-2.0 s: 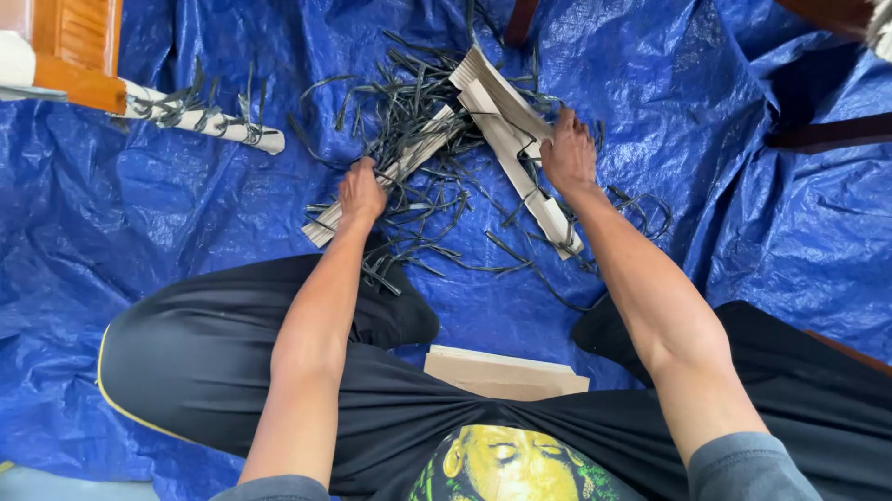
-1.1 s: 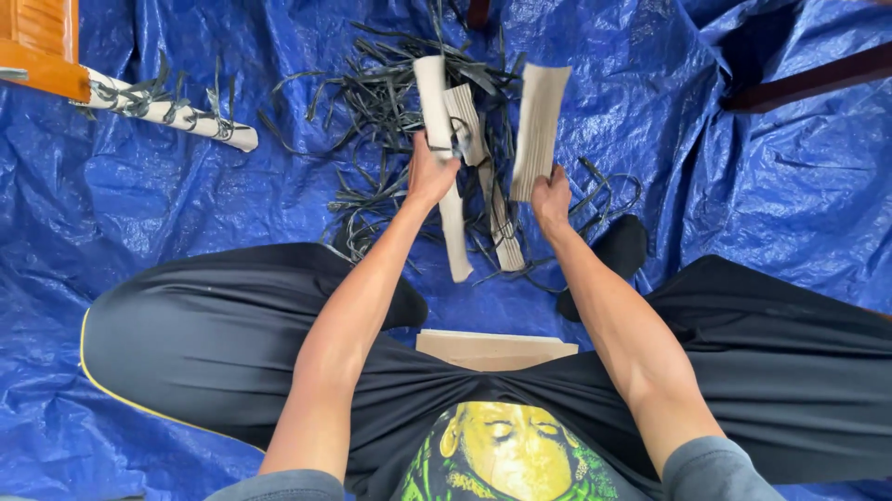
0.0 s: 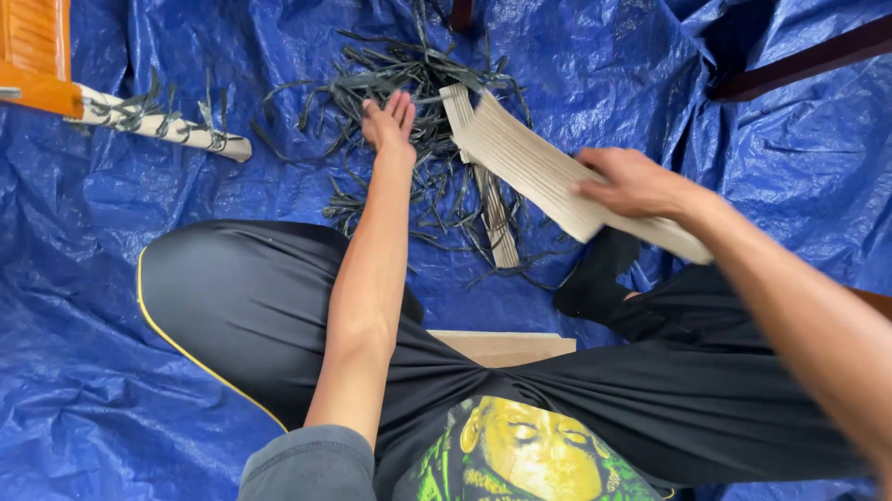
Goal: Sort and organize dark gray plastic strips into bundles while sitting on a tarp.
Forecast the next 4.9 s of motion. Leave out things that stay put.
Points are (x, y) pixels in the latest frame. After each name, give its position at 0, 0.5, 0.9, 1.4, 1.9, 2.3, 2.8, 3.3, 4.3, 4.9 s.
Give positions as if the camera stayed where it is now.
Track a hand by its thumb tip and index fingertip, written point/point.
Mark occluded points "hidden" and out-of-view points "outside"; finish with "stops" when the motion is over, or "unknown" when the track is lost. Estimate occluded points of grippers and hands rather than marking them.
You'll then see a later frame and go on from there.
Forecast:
wide corrugated cardboard piece: (530, 164) (630, 111) (633, 73) (639, 54) (637, 59) (612, 107) (664, 31) (636, 46) outside outside
long narrow cardboard strip: (606, 206) (709, 194) (700, 93) (698, 70) (704, 59) (692, 41) outside (713, 47) outside hidden
long notched cardboard strip: (485, 184) (498, 178) (500, 170) (492, 162) (557, 104) (572, 113) (647, 142) (672, 79) outside outside
left hand: (366, 101)/(378, 96) (484, 150)/(472, 131) (493, 153)/(480, 138) (465, 120)/(462, 116) (511, 68)/(514, 76) (414, 23)/(461, 41) (530, 39)/(560, 45) outside outside outside
right hand: (571, 186)/(577, 175) (688, 161)/(694, 156) (707, 116)/(716, 105) (712, 99)/(724, 91) (708, 103)/(745, 38) (685, 121)/(695, 97) (734, 62)/(778, 57) (676, 99)/(704, 87) outside outside

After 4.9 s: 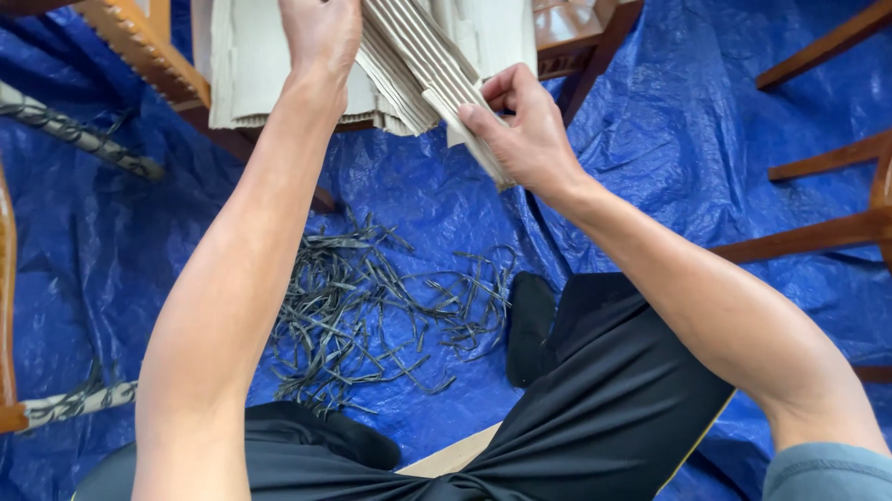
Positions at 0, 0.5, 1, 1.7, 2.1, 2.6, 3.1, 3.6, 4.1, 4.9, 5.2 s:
loose pile of dark gray plastic strips: (355, 306) (355, 306) (355, 306) (355, 306) (355, 306) (331, 303) (335, 313) (354, 284) (352, 290) (397, 285) (390, 287)
right hand: (463, 112)/(485, 97) (471, 108)/(485, 76) (469, 115)/(475, 80) (380, 269)/(374, 258) (457, 294)/(473, 254) (398, 332)/(406, 308) (486, 286)/(515, 274) (358, 263)/(374, 241) (340, 395)/(308, 360) (411, 303)/(409, 298) (414, 321)/(410, 307)

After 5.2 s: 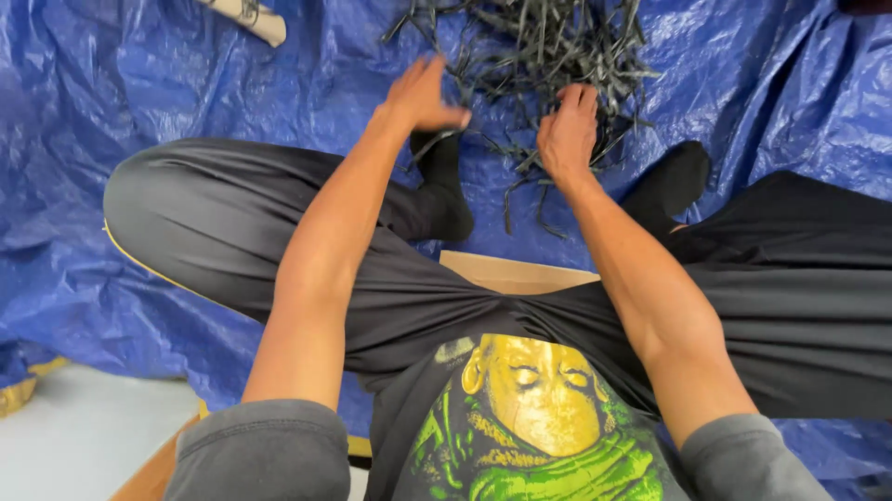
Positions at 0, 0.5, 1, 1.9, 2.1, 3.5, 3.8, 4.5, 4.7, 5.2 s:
loose pile of dark gray plastic strips: (551, 63) (568, 76) stops
bundle of dark gray plastic strips: hidden hidden hidden outside (806, 6) outside (787, 1) (754, 5) (810, 13) outside
left hand: (465, 124)/(440, 58) (439, 82)/(434, 88) (475, 144)/(475, 139) outside outside (681, 59)/(677, 82) (639, 61)/(628, 52) (599, 171)/(605, 162) (625, 177)/(617, 168) (561, 50)/(573, 20)
right hand: (553, 120)/(560, 100) (506, 214)/(492, 196) (540, 177)/(535, 163) outside outside/(766, 10) outside/(748, 3) outside outside/(696, 20) outside/(756, 9) outside/(887, 94)

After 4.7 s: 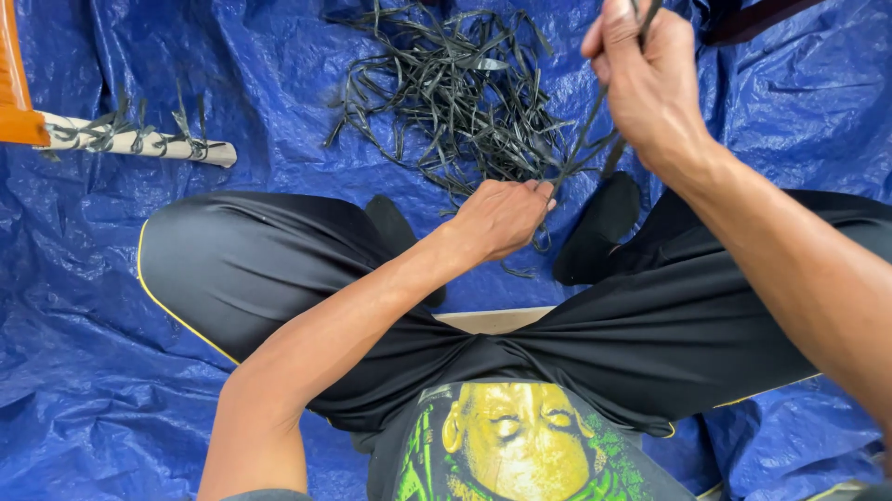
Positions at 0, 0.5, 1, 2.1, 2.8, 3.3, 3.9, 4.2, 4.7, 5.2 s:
bundle of dark gray plastic strips: (630, 56) (739, 95) (609, 95) (601, 115) (585, 107) (623, 122) (565, 108) (552, 105) (550, 108) (560, 103)
left hand: (546, 206)/(538, 199) (479, 103)/(483, 76) (469, 72)/(466, 63) (470, 91)/(475, 76) (511, 165)/(526, 159) (471, 135)/(474, 137) (476, 90)/(476, 83) (482, 113)/(482, 107) (484, 165)/(485, 164) (468, 111)/(469, 105)
right hand: (612, 1)/(590, 59) (721, 55)/(695, 113) (591, 63)/(581, 97) (613, 85)/(583, 115) (601, 74)/(572, 98) (667, 80)/(625, 117) (559, 70)/(542, 99) (539, 71)/(517, 95) (550, 64)/(519, 74) (554, 61)/(529, 86)

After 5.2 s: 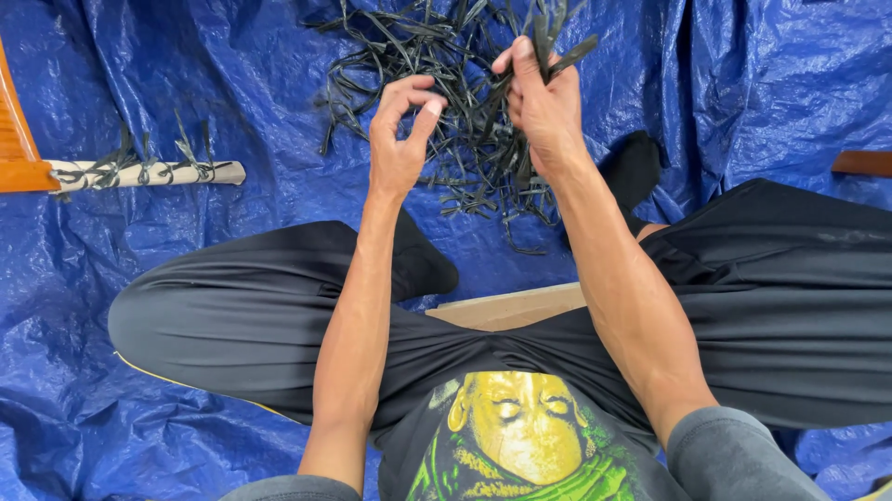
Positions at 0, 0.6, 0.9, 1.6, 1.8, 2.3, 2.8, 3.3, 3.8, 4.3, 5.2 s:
bundle of dark gray plastic strips: (537, 84) (511, 93) (513, 92) (463, 120) (506, 96) (500, 95) (581, 80) (631, 70) (548, 124) (599, 76) (587, 81)
left hand: (442, 107)/(443, 100) (461, 98)/(464, 98) (442, 91)/(451, 87) (400, 55)/(404, 52) (413, 60)/(411, 56) (477, 75)/(476, 63) (544, 133)/(546, 119) (485, 162)/(470, 144) (490, 114)/(491, 103) (506, 155)/(516, 145) (529, 147)/(541, 136)
right hand: (522, 41)/(503, 71) (480, 65)/(462, 83) (481, 66)/(467, 81) (440, 115)/(447, 140) (480, 72)/(469, 91) (475, 76)/(470, 76) (587, 33)/(564, 66) outside/(672, 33) (530, 84)/(508, 101) (603, 8)/(576, 25) (561, 36)/(547, 72)

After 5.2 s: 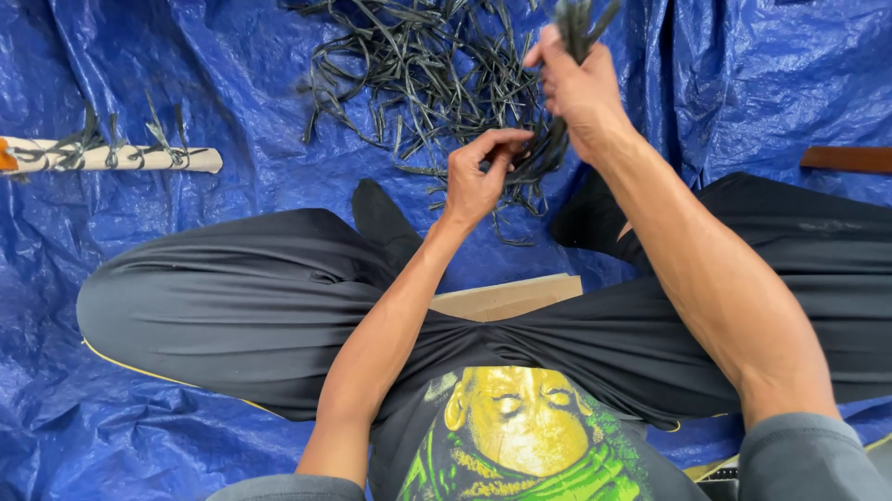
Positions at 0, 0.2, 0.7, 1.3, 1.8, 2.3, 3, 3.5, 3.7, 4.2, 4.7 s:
bundle of dark gray plastic strips: (569, 77) (626, 37) (820, 83) (779, 51) (583, 53) outside outside (686, 20) (664, 4) (634, 21) (613, 24)
left hand: (513, 144)/(525, 132) (530, 157)/(542, 149) (512, 136)/(520, 118) (443, 3)/outside (507, 73)/(507, 58) (538, 6)/(531, 8) outside (386, 54)/(379, 11) (401, 29)/(386, 12) outside/(438, 20) (511, 128)/(505, 166)
right hand: (543, 32)/(529, 68) (599, 14)/(587, 57) (784, 54)/(780, 107) (731, 7)/(737, 67) (541, 19)/(521, 44) outside outside/(626, 4) outside/(633, 56) outside/(614, 43) outside/(602, 35) outside

